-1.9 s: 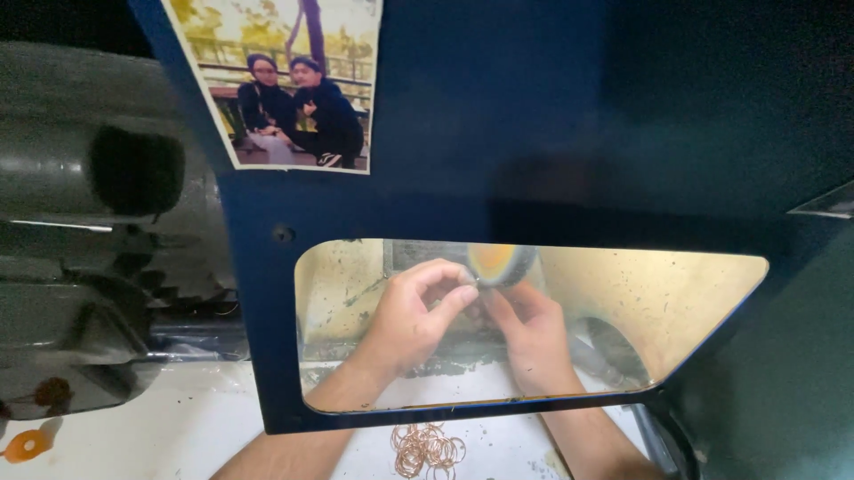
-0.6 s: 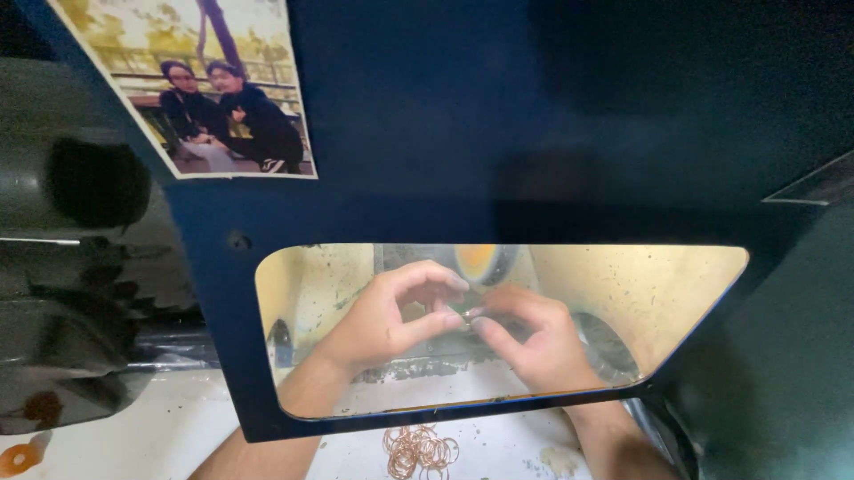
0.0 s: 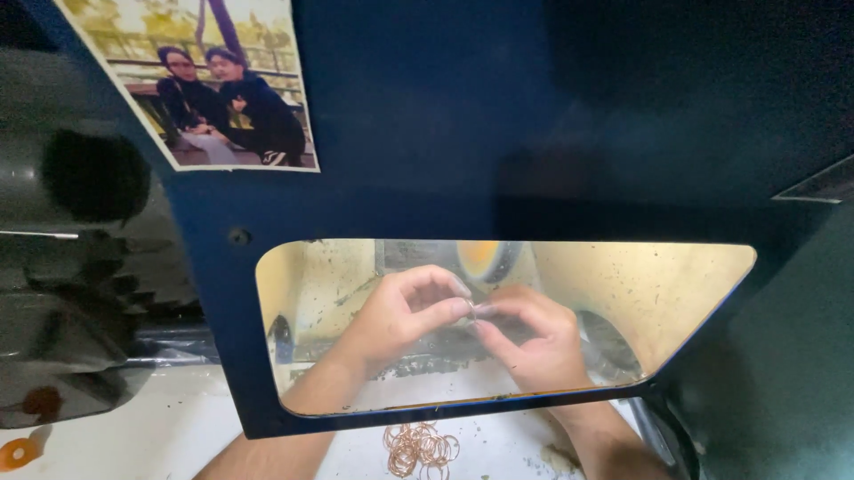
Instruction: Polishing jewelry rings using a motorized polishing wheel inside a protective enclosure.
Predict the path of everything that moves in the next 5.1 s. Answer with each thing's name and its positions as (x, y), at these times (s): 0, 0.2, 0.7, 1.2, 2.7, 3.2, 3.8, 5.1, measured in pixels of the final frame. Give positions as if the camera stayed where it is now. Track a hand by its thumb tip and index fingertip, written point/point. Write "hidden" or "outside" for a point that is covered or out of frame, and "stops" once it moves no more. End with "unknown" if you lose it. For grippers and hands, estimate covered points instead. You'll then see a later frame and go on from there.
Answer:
thin metal ring: (472, 308) (475, 304) (474, 289) (460, 371) hidden (458, 377) stops
shiny metal ring: hidden hidden hidden hidden (477, 300) (476, 294) (468, 282) (473, 287)
left hand: (468, 306)/(466, 304) (468, 301)/(474, 302) (479, 290)/(479, 286) (448, 277)/(452, 276) (471, 307)/(468, 300) (474, 299)/(470, 308) (468, 291)/(466, 297) (471, 296)/(463, 304)
right hand: (470, 322)/(477, 316) (479, 318)/(481, 313) (483, 297)/(487, 291) (476, 350)/(465, 345) (479, 303)/(488, 293) (481, 296)/(466, 298) (468, 283)/(449, 295) (473, 291)/(465, 308)

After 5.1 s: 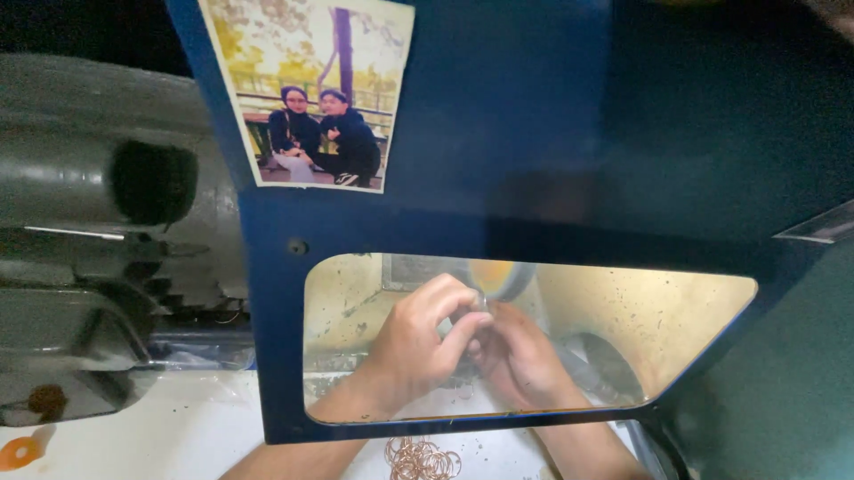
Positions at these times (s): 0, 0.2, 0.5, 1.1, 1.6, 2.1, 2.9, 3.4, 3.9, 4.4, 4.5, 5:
shiny metal ring: (483, 304) (482, 305) (498, 328) (491, 313) (480, 299) (501, 328) (502, 333) (498, 329) (489, 326) (485, 321) stops
green polishing compound bar: (443, 293) (443, 293) (443, 293) (443, 293) (443, 293) (443, 293) (443, 293) (443, 293) hidden hidden hidden (469, 340)
left hand: (483, 313)/(475, 320) (483, 314)/(474, 323) (499, 343)/(490, 331) (490, 322)/(482, 330) (480, 307)/(477, 316) (497, 344)/(493, 332) (499, 349)/(494, 332) (496, 346)/(489, 331) (491, 341)/(478, 338) (485, 336)/(472, 336) (487, 336)/(475, 336) (481, 330)/(469, 331)
right hand: (481, 308)/(474, 324) (481, 307)/(469, 325) (487, 331)/(479, 338) (485, 324)/(473, 329) (486, 302)/(484, 331) (498, 331)/(478, 334) (498, 336)/(477, 346) (495, 332)/(479, 337) (497, 330)/(490, 307) (486, 337)/(473, 317) (482, 329)/(471, 322) (461, 344)/(467, 326)

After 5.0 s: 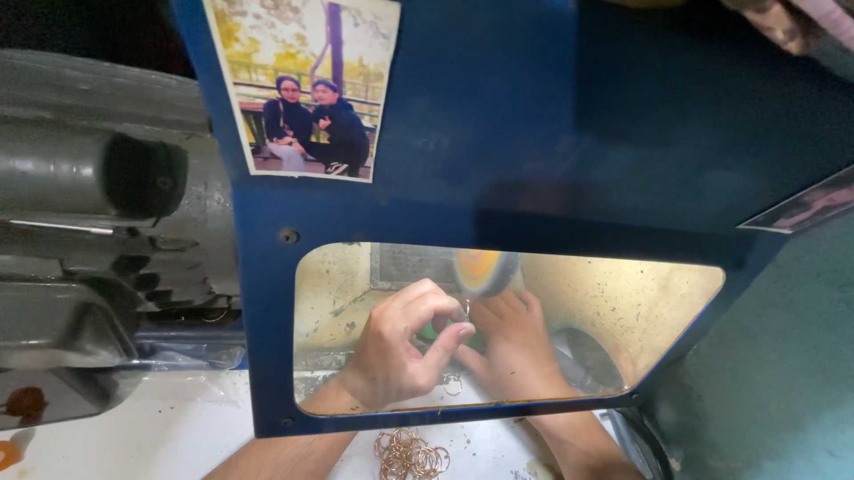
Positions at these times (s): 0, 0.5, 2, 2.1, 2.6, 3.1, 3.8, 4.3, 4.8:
shiny metal ring: (467, 311) (458, 304) (469, 299) (466, 295) (466, 296) (479, 318) (469, 305) (461, 297) (462, 293)
green polishing compound bar: (456, 336) (457, 302) hidden hidden hidden hidden hidden hidden hidden
left hand: (468, 324)/(456, 325) (460, 315)/(451, 315) (470, 308)/(466, 320) (467, 305)/(467, 318) (469, 305)/(466, 315) (479, 328)/(476, 328) (470, 311)/(468, 332) (460, 303)/(466, 314) (459, 298)/(470, 303)
right hand: (450, 341)/(454, 323) (453, 320)/(457, 285) (472, 300)/(453, 304) (471, 299)/(450, 302) (470, 300)/(453, 304) (480, 314)/(464, 321) (481, 311)/(463, 314) (469, 307)/(464, 321) (473, 303)/(466, 311)

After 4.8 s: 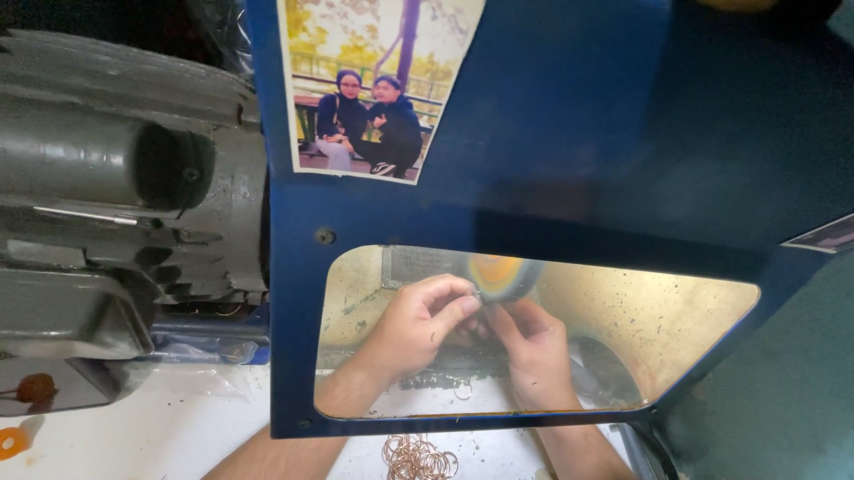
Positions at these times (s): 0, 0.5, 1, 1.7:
shiny metal ring: (479, 296) (474, 292) (493, 320) (491, 327)
left hand: (478, 301)/(488, 306) (476, 297)/(485, 306) (487, 320)/(487, 337) (486, 328)/(491, 344)
right hand: (489, 306)/(481, 314) (487, 302)/(476, 308) (500, 326)/(479, 323) (502, 339)/(495, 336)

